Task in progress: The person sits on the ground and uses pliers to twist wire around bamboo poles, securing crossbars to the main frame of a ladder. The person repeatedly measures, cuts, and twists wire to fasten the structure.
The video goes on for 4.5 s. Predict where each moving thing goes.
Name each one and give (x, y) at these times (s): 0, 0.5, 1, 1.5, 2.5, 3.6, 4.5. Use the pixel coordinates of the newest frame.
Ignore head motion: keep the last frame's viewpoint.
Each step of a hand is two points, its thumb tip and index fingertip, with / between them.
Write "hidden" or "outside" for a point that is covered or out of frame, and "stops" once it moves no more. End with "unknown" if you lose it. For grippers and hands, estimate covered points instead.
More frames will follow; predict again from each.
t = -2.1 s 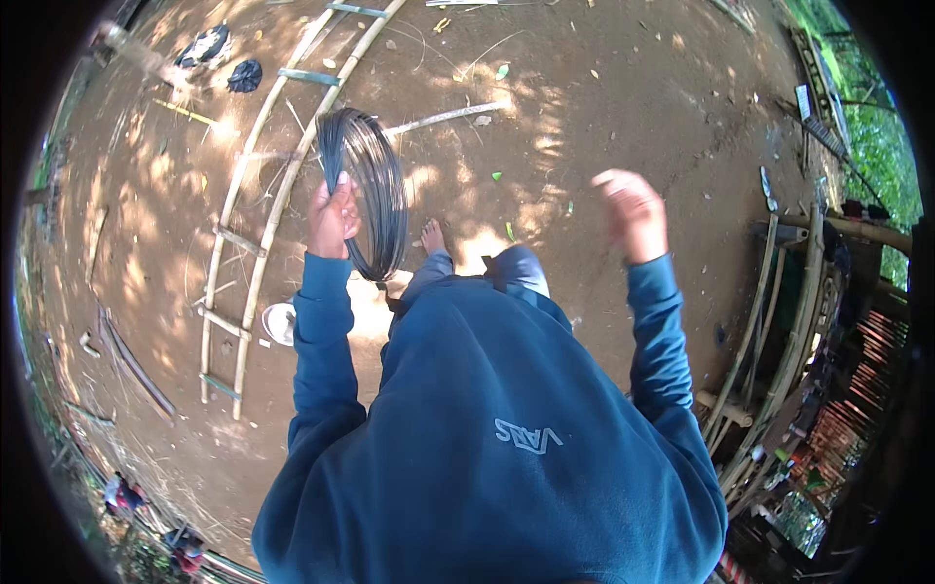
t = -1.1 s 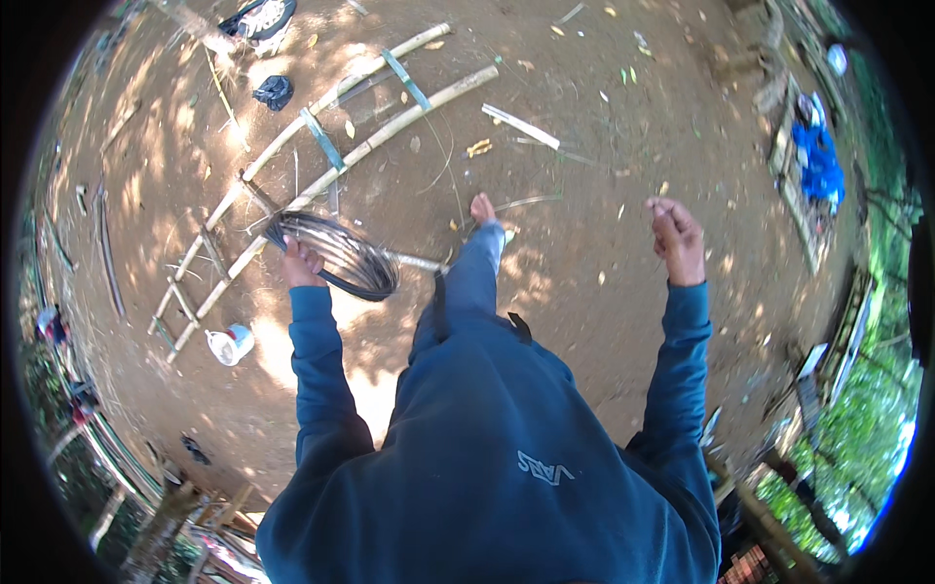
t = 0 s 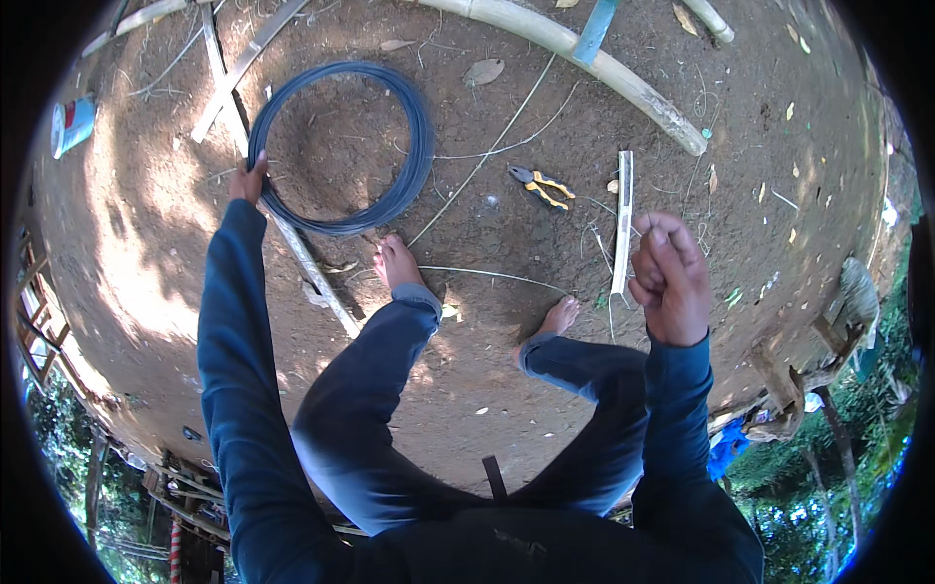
yellow-handled pliers: (541, 185) (541, 185) (541, 185) (541, 185) (533, 201) (442, 285) (444, 279)
left hand: (266, 148)/(260, 157) (402, 158)/(437, 181) (284, 155)/(306, 146) (319, 242)/(334, 232) (340, 205)/(341, 196) (371, 285)/(375, 274) (399, 282)/(401, 270)
right hand: (658, 232)/(639, 222) (481, 260)/(465, 251) (503, 344)/(497, 339) (561, 161)/(550, 161) (522, 207)/(509, 177) (444, 302)/(419, 283) (419, 297)/(430, 302)

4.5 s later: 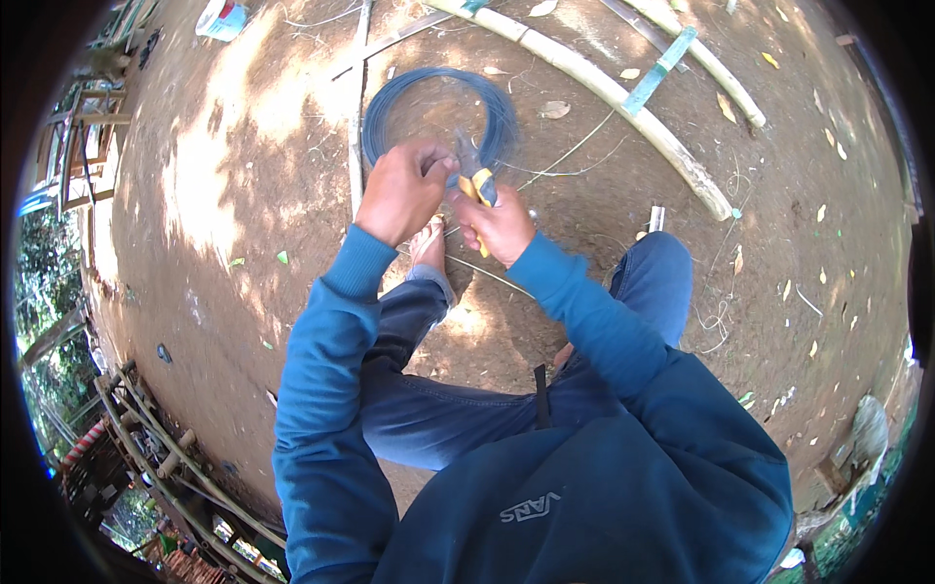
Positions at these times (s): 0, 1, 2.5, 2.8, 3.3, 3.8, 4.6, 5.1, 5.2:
yellow-handled pliers: (476, 190) (573, 233) hidden (579, 249) stops
cut length of thin wire: hidden hidden hidden hidden (644, 192) (713, 196) (691, 181) (718, 235) (721, 237)
left hand: (443, 165)/(447, 166) (367, 98)/(380, 103) (618, 345)/(660, 305) (570, 266)/(582, 237) (453, 104)/(457, 99) (608, 198)/(604, 224) (529, 140)/(525, 137) (529, 170)/(558, 174) (562, 163)/(594, 168)
right hand: (451, 198)/(457, 210) (565, 232)/(580, 225) (597, 238)/(582, 227) (647, 265)/(629, 262) (768, 268)/(760, 261) (769, 255)/(761, 246) (774, 285)/(768, 278) (790, 281)/(781, 272) (747, 288)/(739, 281)

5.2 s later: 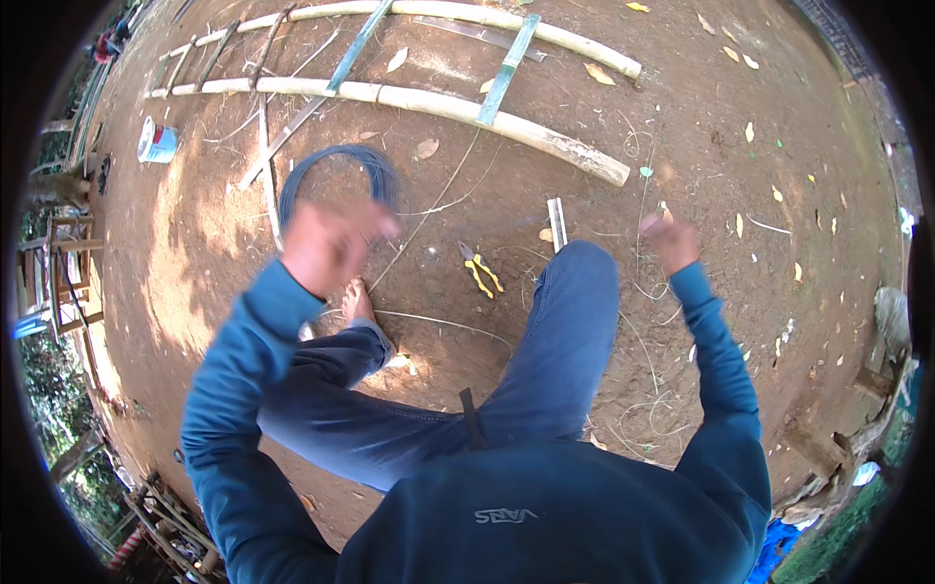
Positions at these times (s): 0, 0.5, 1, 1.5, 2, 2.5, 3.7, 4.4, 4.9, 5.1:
cut length of thin wire: (547, 201) (558, 203) (571, 204) (550, 133) (420, 236) (443, 245) (418, 285) (446, 291) (450, 259) (451, 264)
left hand: (359, 208)/(383, 200) (346, 167)/(364, 164) (426, 251)/(433, 233) (424, 173)/(437, 180) (344, 139)/(364, 148) (395, 154)/(410, 173) (366, 180)/(382, 180) (395, 191)/(414, 196) (376, 196)/(389, 202) (386, 177)/(397, 181)
right hand: (638, 238)/(627, 235) (590, 339)/(582, 336) (645, 213)/(626, 222) (636, 147)/(618, 160) (485, 209)/(480, 226) (477, 245)/(473, 254) (450, 328)/(447, 334) (471, 308)/(466, 332) (491, 268)/(484, 289) (472, 277)/(469, 295)

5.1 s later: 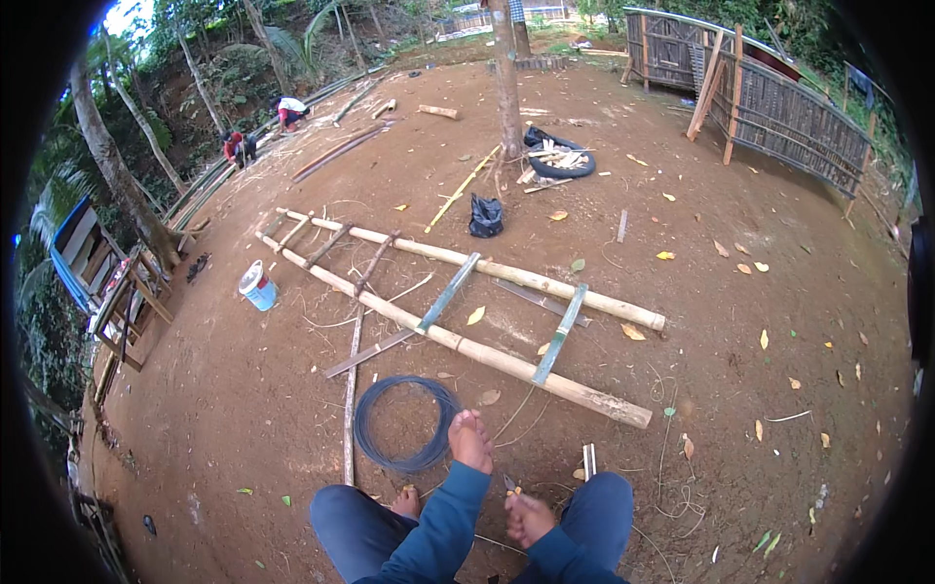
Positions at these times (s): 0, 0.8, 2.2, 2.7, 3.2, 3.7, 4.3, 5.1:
cut length of thin wire: (504, 480) (507, 493) (537, 377) (539, 380) (535, 372) stops
left hand: (467, 414)/(475, 419) (461, 418)/(470, 422) (538, 360)/(538, 362) (535, 373)/(538, 368) (532, 383)/(537, 373) (531, 374)/(535, 368) (545, 369)/(543, 369) (538, 366)/(542, 364)
right hand: (517, 495)/(512, 507) (527, 522)/(520, 529) (544, 409)/(537, 408) (549, 387)/(551, 397) (538, 370)/(545, 382) (533, 385)/(547, 384) (537, 380)/(547, 380) (539, 379)/(542, 381)

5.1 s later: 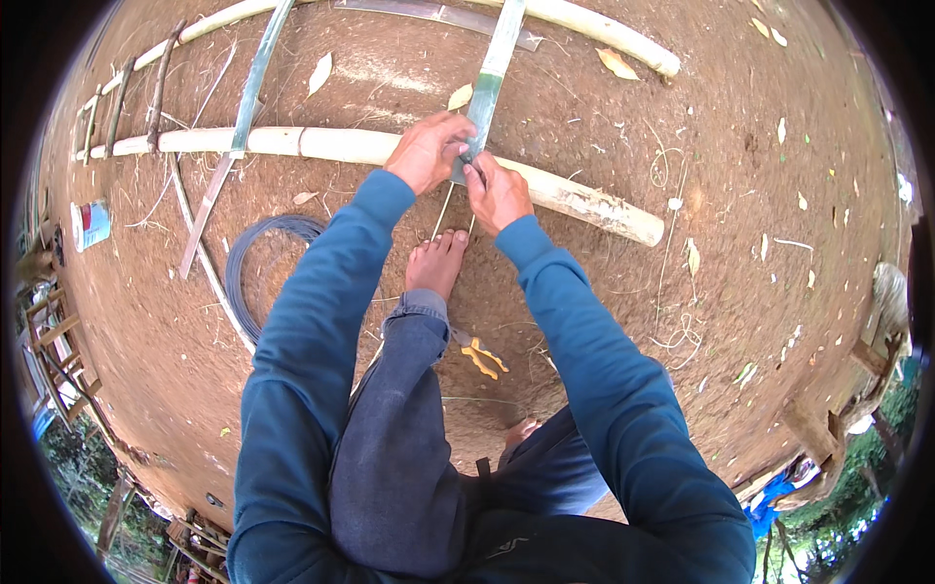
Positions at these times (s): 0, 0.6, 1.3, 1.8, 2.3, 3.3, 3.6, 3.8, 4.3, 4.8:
yellow-handled pliers: (478, 352) (478, 352) (478, 352) (478, 352) (478, 352) (490, 360) (513, 275) (491, 233) (478, 187) (482, 179)
left hand: (464, 144)/(470, 137) (453, 160)/(458, 153) (445, 174)/(452, 161) (458, 168)/(463, 175) (437, 162)/(452, 141) (442, 220)/(433, 235) (503, 274)/(519, 279) (499, 241)/(521, 245) (494, 211)/(525, 215) (498, 203)/(522, 214)
right hand: (470, 169)/(476, 170) (471, 173)/(478, 172) (471, 169)/(476, 185) (470, 156)/(475, 167) (551, 211)/(547, 234) (484, 363)/(493, 348) (523, 292)/(526, 282) (509, 238)/(521, 233) (506, 196)/(524, 201) (510, 188)/(529, 201)

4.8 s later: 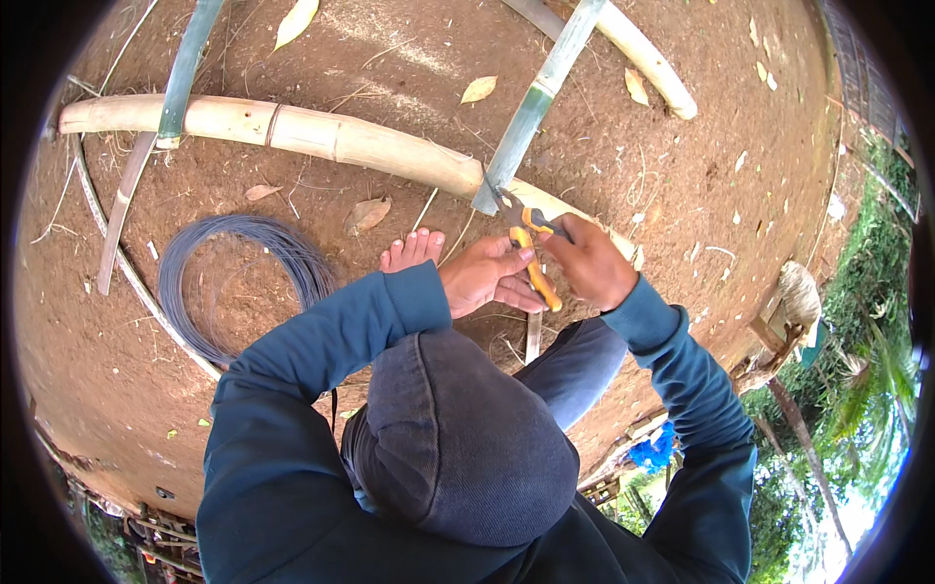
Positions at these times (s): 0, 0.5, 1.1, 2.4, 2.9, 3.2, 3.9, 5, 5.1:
yellow-handled pliers: (530, 238) (529, 238) (504, 234) (532, 233) (521, 230) (531, 222) (525, 234) (519, 228) (519, 223)
left hand: (528, 249)/(542, 257) (521, 273)/(500, 298) (522, 267)/(553, 282) (541, 245)/(575, 266) (538, 255)/(570, 264) (536, 231)/(572, 249) (532, 261)/(557, 253) (542, 242)/(565, 265) (541, 237)/(568, 264)
right hand: (545, 240)/(551, 245) (532, 268)/(528, 272) (519, 256)/(474, 272) (533, 288)/(545, 280) (540, 261)/(504, 280) (533, 270)/(528, 289) (548, 281)/(502, 263) (537, 265)/(502, 285) (537, 260)/(505, 280)

